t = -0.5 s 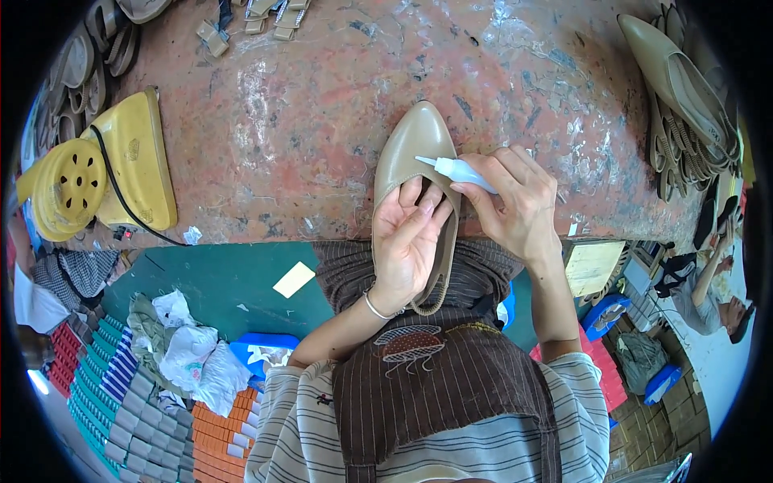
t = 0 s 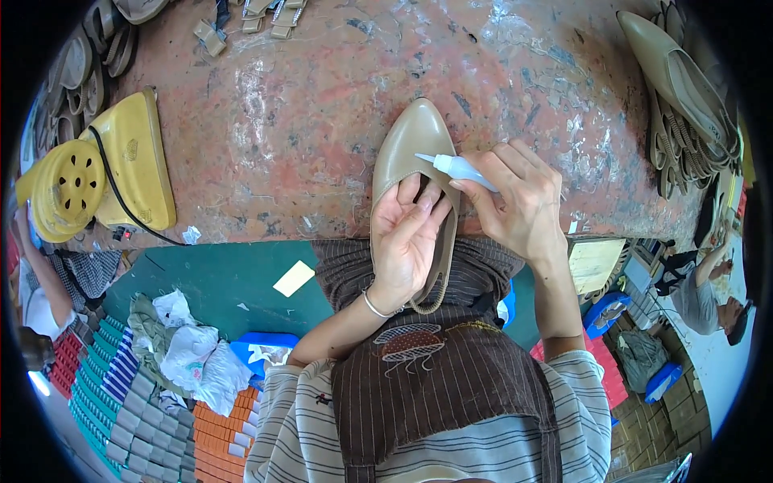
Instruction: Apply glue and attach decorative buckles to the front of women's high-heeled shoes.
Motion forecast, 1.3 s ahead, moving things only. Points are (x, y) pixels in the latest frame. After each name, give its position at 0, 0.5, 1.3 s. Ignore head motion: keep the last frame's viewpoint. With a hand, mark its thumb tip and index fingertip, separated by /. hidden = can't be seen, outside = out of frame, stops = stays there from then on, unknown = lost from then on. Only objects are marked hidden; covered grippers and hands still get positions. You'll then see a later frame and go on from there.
small white glue bottle: (461, 169) (458, 169) (565, 135)
left hand: (426, 200)/(420, 163) (426, 201)/(420, 160) (424, 198)/(416, 194)
right hand: (462, 183)/(475, 168) (462, 182)/(474, 170) (558, 137)/(573, 118)

